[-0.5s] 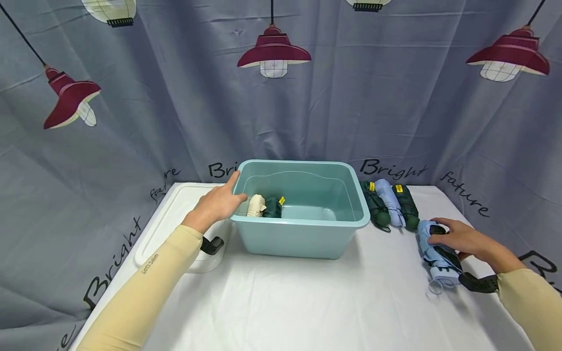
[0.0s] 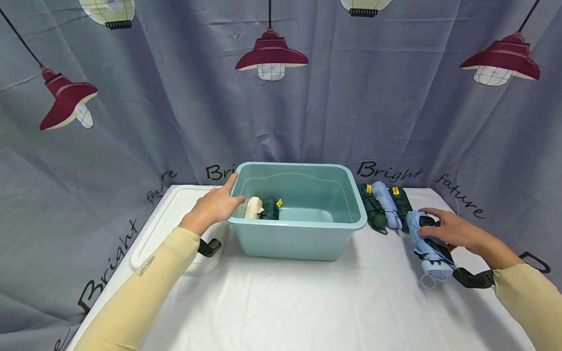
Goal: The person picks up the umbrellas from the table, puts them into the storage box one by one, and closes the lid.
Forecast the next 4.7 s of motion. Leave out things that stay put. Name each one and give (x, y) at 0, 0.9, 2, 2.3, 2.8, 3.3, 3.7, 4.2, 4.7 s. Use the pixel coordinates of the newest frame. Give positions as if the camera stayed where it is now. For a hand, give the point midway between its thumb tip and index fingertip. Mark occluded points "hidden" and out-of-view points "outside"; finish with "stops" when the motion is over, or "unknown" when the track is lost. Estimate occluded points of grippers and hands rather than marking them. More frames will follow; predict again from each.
light blue folded umbrella with black lining: (429, 245) (413, 213) (377, 184) (363, 179) (347, 182) (332, 187) (318, 195) (304, 205) (295, 210)
right hand: (428, 221) (409, 191) (372, 159) (359, 157) (343, 161) (328, 167) (314, 176) (297, 192) (289, 200)

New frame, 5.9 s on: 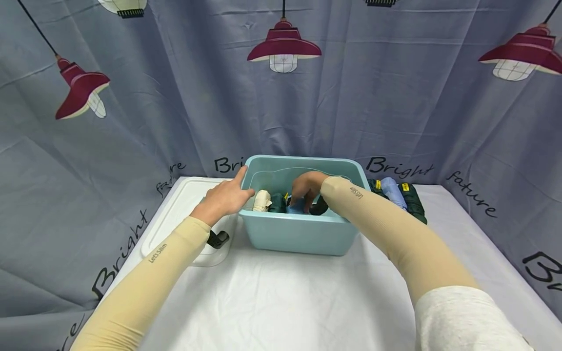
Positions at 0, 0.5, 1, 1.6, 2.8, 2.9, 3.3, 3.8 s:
right hand: (299, 207) (296, 202) (298, 201) (318, 179) (398, 162) (402, 163) (414, 167) (417, 174)

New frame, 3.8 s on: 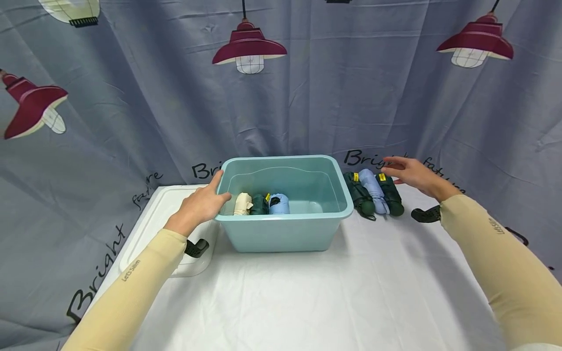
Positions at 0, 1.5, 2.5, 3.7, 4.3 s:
right hand: (389, 164) (397, 179) (395, 183) (398, 185) (404, 182)

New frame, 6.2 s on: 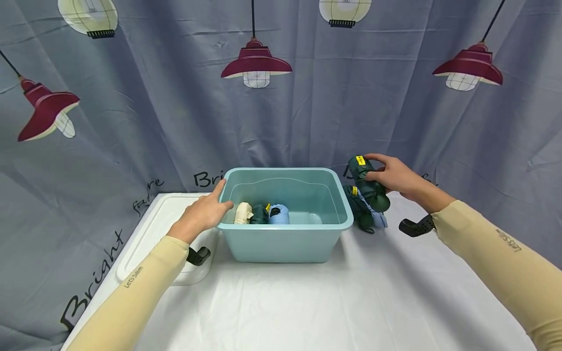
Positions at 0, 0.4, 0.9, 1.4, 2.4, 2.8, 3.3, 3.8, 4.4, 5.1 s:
dark green folded umbrella with yellow tag: (369, 184) (355, 183) (331, 186) (317, 192) (304, 206) (300, 211) (299, 214) (296, 215) stops
right hand: (371, 165) (355, 164) (330, 169) (315, 179) (302, 200) (299, 208) (297, 212) (292, 215) (293, 206) (310, 184)

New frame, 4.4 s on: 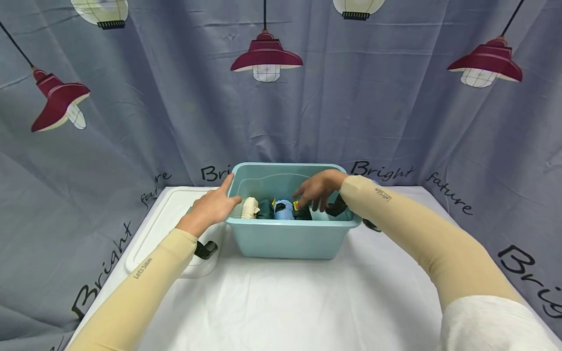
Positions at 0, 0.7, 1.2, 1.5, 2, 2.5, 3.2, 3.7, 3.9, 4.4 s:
lavender-blue folded umbrella: (380, 194) (380, 194) (380, 194) (380, 194) (380, 194) (380, 194) (380, 194) (380, 194) (386, 195) (391, 197)
right hand: (302, 202) (320, 181) (346, 170) (361, 165) (379, 166) (388, 173) (385, 184) (386, 188) stops

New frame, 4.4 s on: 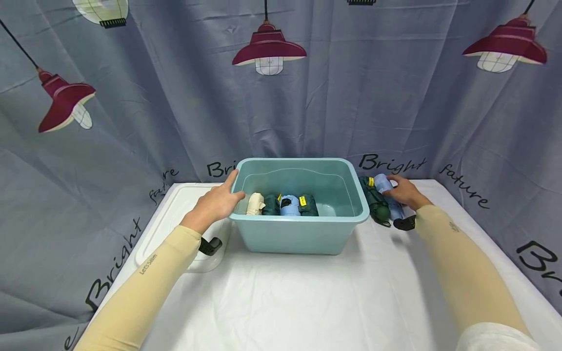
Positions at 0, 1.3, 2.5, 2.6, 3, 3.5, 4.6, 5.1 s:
lavender-blue folded umbrella: (390, 197) (403, 210) (405, 190) (403, 189) (389, 182) (371, 176) (336, 184) (330, 190)
right hand: (394, 185) (410, 197) (407, 173) (404, 171) (391, 162) (372, 156) (335, 170) (330, 186)

